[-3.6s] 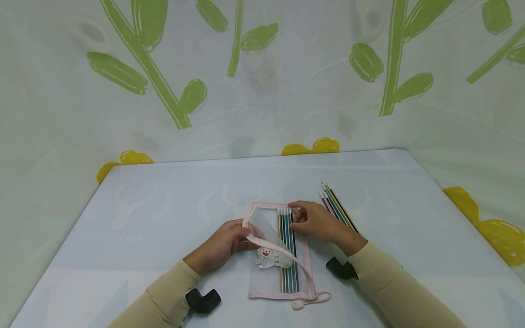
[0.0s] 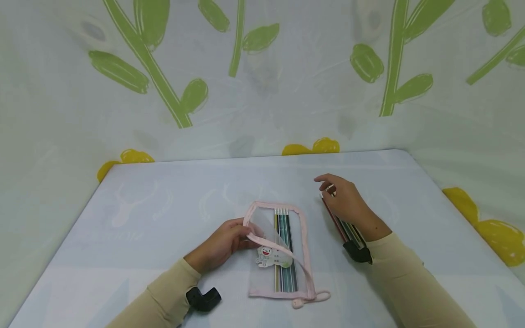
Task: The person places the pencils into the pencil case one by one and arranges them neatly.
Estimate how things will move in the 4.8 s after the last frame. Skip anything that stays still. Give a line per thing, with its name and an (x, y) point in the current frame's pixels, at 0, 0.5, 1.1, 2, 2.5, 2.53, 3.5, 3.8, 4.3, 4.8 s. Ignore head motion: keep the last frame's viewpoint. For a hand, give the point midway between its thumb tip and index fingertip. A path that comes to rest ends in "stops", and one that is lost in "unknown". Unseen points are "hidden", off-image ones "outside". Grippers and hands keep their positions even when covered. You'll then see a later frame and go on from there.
red striped pencil: (337, 228) (337, 228) (337, 228) (336, 229) (332, 228) (332, 228) (328, 227) (324, 226) (321, 224) (314, 216)
right hand: (319, 186) (325, 184) (326, 187) (318, 198) (316, 199) (316, 199) (313, 195) (312, 195) (311, 192) (311, 182)

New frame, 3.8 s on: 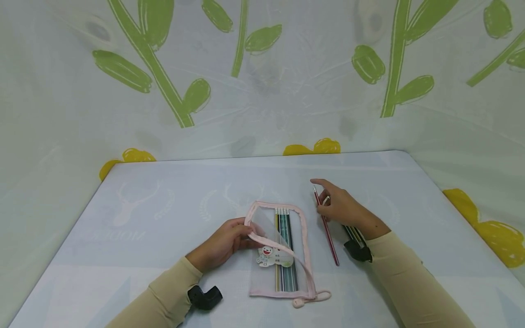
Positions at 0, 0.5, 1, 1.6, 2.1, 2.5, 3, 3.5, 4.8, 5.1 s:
red striped pencil: (326, 225) (322, 223) (316, 215) (309, 214) (305, 216) (304, 216) (299, 221) (296, 232) (294, 245) (294, 246)
right hand: (313, 195) (312, 192) (312, 182) (309, 182) (306, 184) (306, 183) (299, 190) (293, 200) (287, 214) (287, 216)

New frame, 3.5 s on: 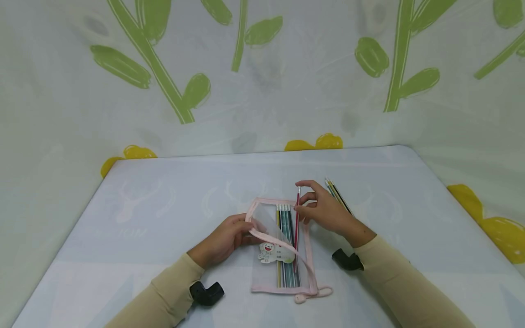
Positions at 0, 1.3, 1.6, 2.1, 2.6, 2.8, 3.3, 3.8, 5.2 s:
red striped pencil: (297, 229) (295, 242) (295, 242) (294, 243) stops
right hand: (294, 197) (289, 211) (289, 212) (287, 215) (287, 216) (287, 216) (287, 216) (289, 214) (311, 190)

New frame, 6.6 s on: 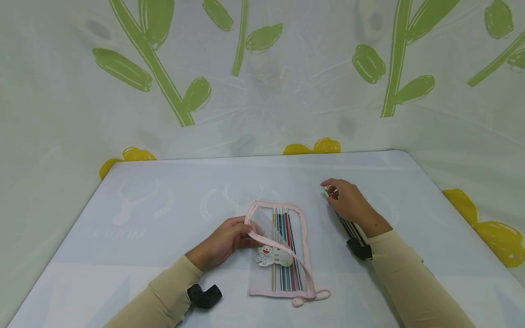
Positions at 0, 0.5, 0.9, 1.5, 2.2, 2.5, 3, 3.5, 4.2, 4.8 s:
dark blue striped pencil: (342, 225) (342, 225) (340, 224) (338, 224) (337, 222) (333, 218) (327, 211) (320, 212) (315, 210) (318, 204)
right hand: (324, 192) (323, 195) (321, 196) (322, 197) (316, 195) (313, 189) (317, 177) (315, 177) (314, 175) (321, 168)

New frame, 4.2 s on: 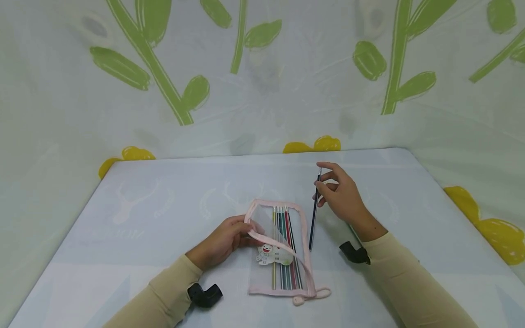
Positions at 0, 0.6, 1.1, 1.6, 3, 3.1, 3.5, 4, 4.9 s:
dark blue striped pencil: (315, 209) (318, 203) (318, 197) (307, 207) (294, 226) (294, 227) (293, 231) (293, 237) (294, 242)
right hand: (314, 174) (321, 167) (327, 163) (314, 171) (293, 192) (292, 194) (289, 199) (287, 206) (286, 213)

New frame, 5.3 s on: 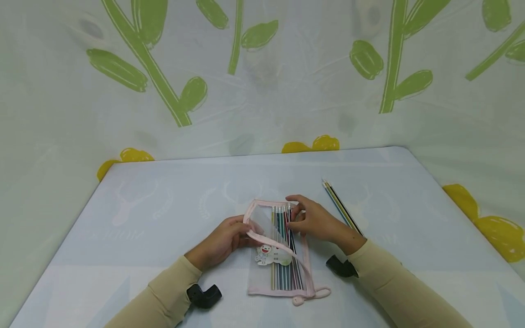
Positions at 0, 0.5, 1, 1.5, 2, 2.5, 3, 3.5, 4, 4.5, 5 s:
right hand: (284, 213) (284, 216) (285, 210) (297, 195) (309, 186) (317, 183) (325, 181) (332, 181) (327, 185) (323, 191) (321, 195)

